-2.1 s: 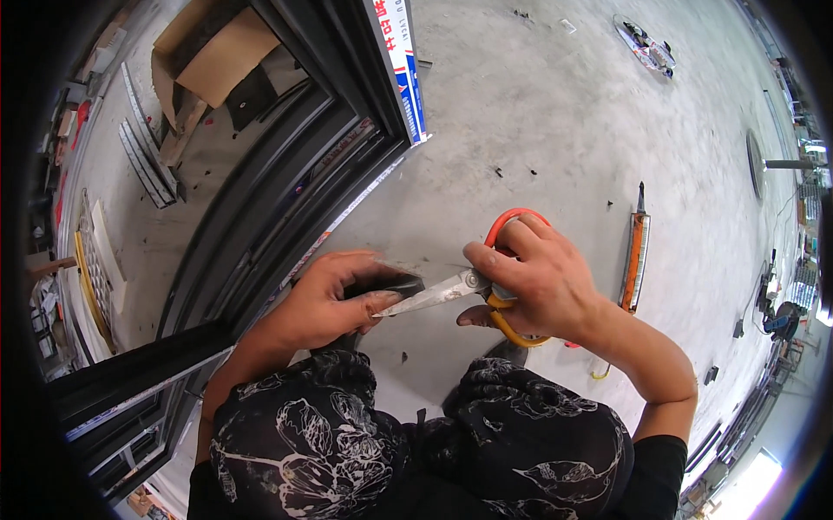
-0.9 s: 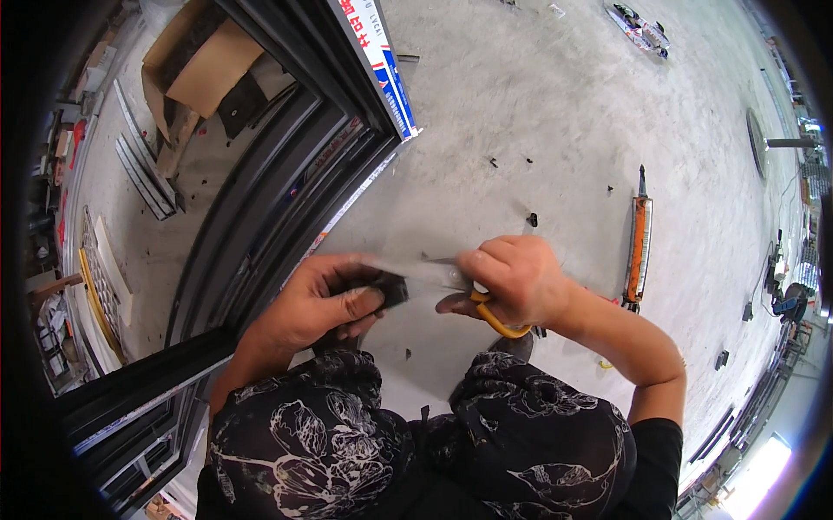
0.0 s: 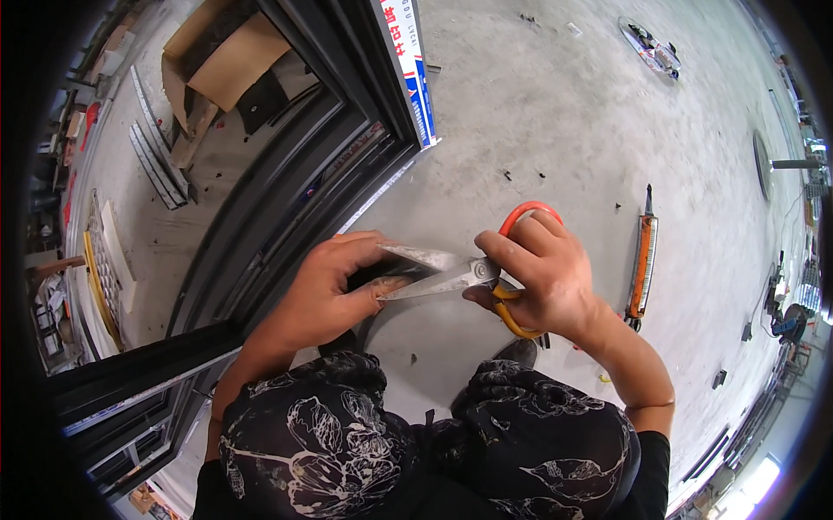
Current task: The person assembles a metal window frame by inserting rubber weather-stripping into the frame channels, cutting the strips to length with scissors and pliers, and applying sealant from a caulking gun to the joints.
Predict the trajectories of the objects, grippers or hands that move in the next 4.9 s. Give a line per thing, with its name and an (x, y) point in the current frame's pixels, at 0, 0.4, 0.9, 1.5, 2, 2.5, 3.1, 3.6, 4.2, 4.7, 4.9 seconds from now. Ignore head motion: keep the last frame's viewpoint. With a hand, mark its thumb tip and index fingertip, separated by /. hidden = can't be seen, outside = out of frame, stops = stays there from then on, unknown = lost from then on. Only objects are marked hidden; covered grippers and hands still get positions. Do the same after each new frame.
scissors with orange and yellow handles: (483, 272) (485, 272) (480, 281) (476, 286) (462, 296) (457, 297) (499, 266) (481, 261) (535, 251) (506, 257) (510, 269)
black rubber weather-strip piece: (383, 270) (387, 276) (386, 285) (404, 279) (390, 249) (384, 251) (382, 239) (262, 158) (296, 237) (294, 233) (325, 247)
left hand: (403, 286)/(408, 264) (397, 299)/(405, 270) (403, 309)/(410, 280) (403, 288)/(412, 267) (404, 266)/(405, 232) (402, 267)/(407, 231) (408, 254)/(408, 218) unknown
right hand: (479, 290)/(488, 247) (486, 295)/(489, 249) (473, 302)/(485, 257) (454, 305)/(476, 274) (436, 324)/(442, 282) (426, 318)/(441, 288) (462, 288)/(472, 247) (451, 268)/(473, 231) (510, 251)/(523, 234) (480, 265)/(491, 243) (486, 274)/(488, 253)

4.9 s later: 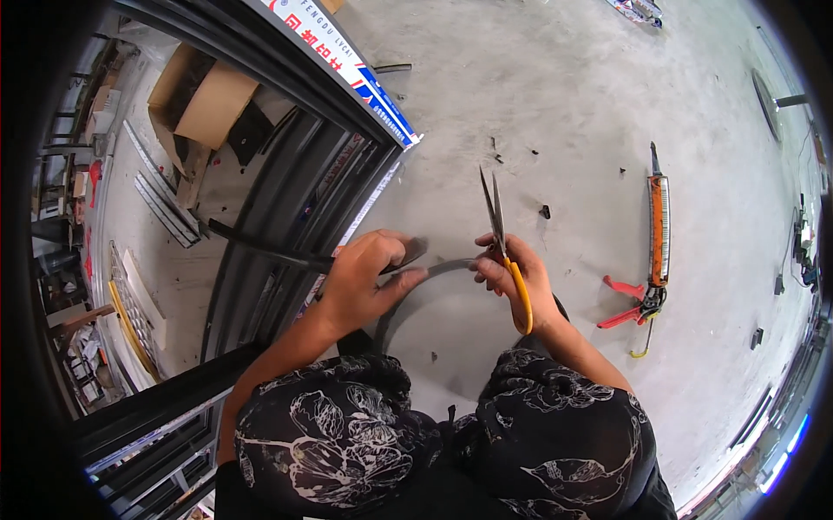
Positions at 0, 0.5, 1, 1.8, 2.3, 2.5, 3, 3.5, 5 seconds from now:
scissors with orange and yellow handles: (505, 255) (482, 268) (469, 275) (470, 279) (471, 283) (477, 274) (471, 258) (467, 277) (519, 236)
black rubber weather-strip piece: (312, 263) (306, 260) (305, 265) (309, 268) (307, 269) (306, 270) (289, 287) (283, 301) (280, 284)
left hand: (409, 263)/(397, 255) (412, 268)/(408, 235) (415, 250)/(405, 222) (413, 246)/(407, 220) unknown
right hand: (479, 264)/(481, 241) (453, 289)/(452, 255) (442, 296)/(442, 262) (436, 293)/(444, 263) (436, 293)/(451, 282) (444, 289)/(457, 274) (475, 293)/(462, 236) (461, 303)/(464, 259) (513, 249)/(523, 228)

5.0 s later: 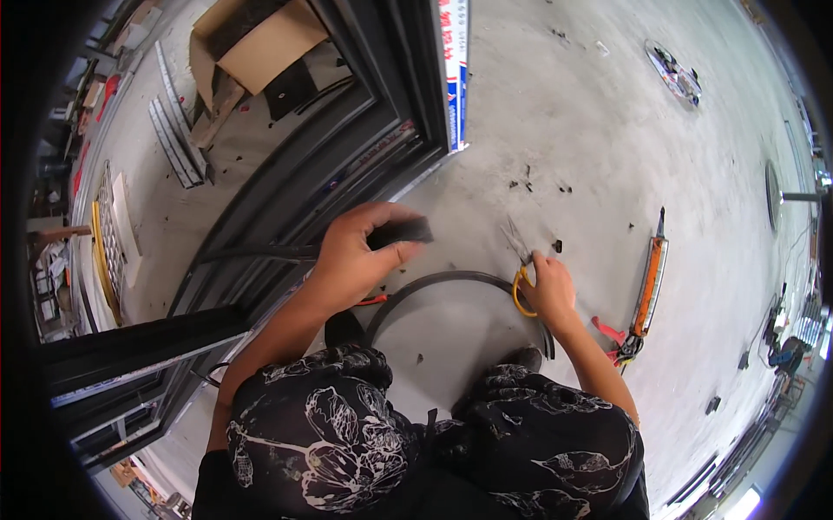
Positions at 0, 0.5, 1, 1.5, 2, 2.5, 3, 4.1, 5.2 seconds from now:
black rubber weather-strip piece: (306, 253) (157, 116) (285, 339) (294, 315) (303, 298) (323, 231) (334, 213) (341, 214) (342, 217)
right hand: (520, 273)/(534, 255) (386, 324)/(394, 283) (406, 204)/(414, 201) (425, 222)/(436, 213) (413, 339)/(430, 345) (390, 206)/(390, 203) (398, 176)/(404, 191) (408, 173)/(422, 186) (407, 170)/(429, 184)

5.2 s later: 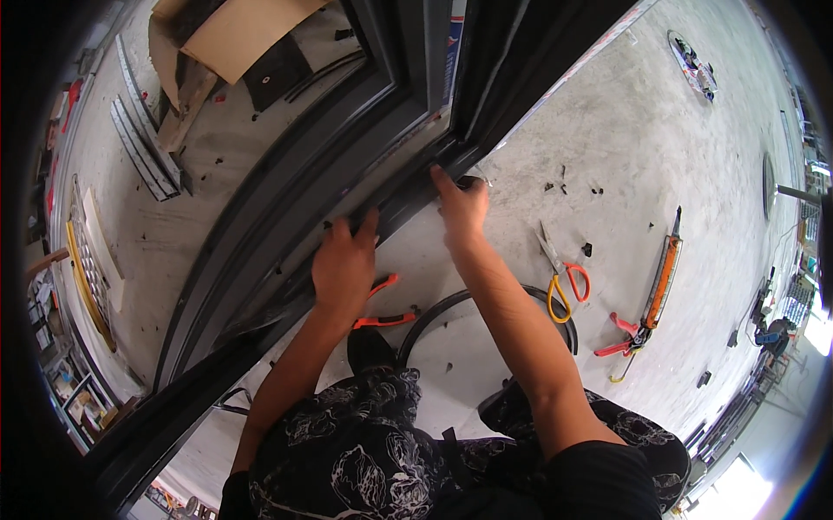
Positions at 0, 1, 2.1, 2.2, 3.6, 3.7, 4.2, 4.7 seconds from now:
black rubber weather-strip piece: (359, 226) (358, 218) (351, 241) (351, 240) (355, 242) (354, 240) (349, 244) (360, 246)
left hand: (369, 240)/(370, 213) (371, 233)/(366, 208) (404, 206)/(402, 182) (402, 204)/(402, 181) (405, 203)/(404, 180) (404, 204)/(404, 181) (404, 203)/(402, 180) (408, 199)/(409, 175)
right hand: (432, 168)/(454, 181) (430, 173)/(441, 188) (431, 183)/(439, 189) (430, 181)/(439, 188) (440, 162)/(456, 175) (439, 162)/(456, 176) (437, 161)/(449, 176) (428, 171)/(438, 182)

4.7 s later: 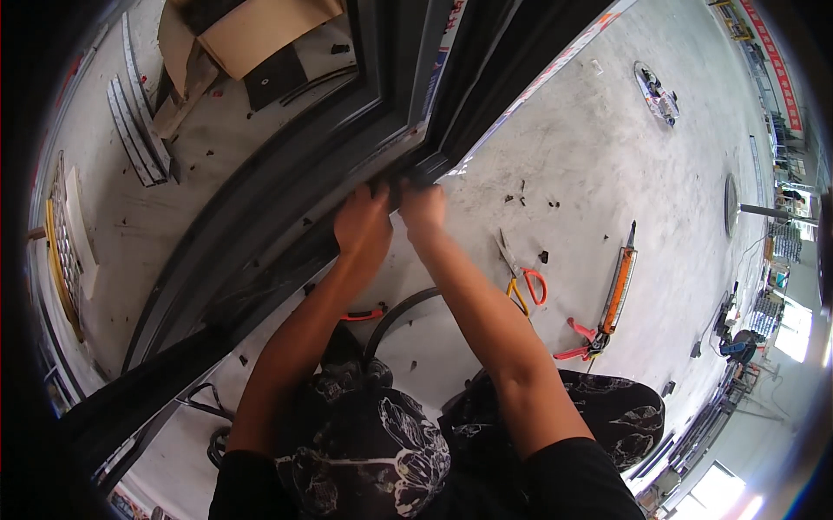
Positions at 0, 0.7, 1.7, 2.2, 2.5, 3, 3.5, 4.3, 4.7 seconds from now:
black rubber weather-strip piece: (331, 247) (311, 247) (317, 255) (314, 257) (315, 258) (317, 254) (312, 252) (300, 265) (293, 277)
left hand: (378, 204)/(380, 182) (300, 274)/(302, 237) (297, 285)/(291, 255) (296, 285)/(291, 256) (299, 283)/(295, 255) (286, 282)/(284, 257) (290, 282)/(289, 258) (327, 362)/(325, 357) (306, 348)/(307, 340)
right hand: (396, 181)/(405, 193) (395, 182)/(410, 192) (395, 183)/(400, 198) (380, 199)/(392, 211) (375, 208)/(391, 220) (353, 216)/(371, 226) (358, 245)/(384, 249) (268, 314)/(264, 306) (266, 315)/(250, 311)

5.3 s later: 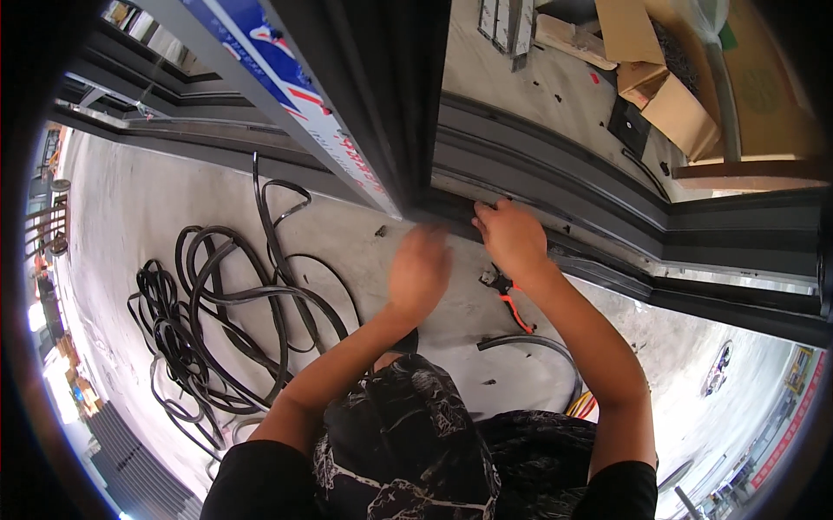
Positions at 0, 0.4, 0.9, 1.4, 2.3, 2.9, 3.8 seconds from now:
left hand: (445, 250)/(441, 227) (442, 247)/(442, 215) (438, 247)/(440, 216) (429, 243)/(439, 212) (428, 249)/(442, 219) (422, 262)/(433, 235) (448, 239)/(451, 231)
right hand: (478, 221)/(481, 213) (474, 226)/(477, 221) (474, 222)/(477, 220) (472, 224)/(472, 221) (460, 227)/(456, 218) (499, 245)/(498, 219) (500, 244)/(495, 217)

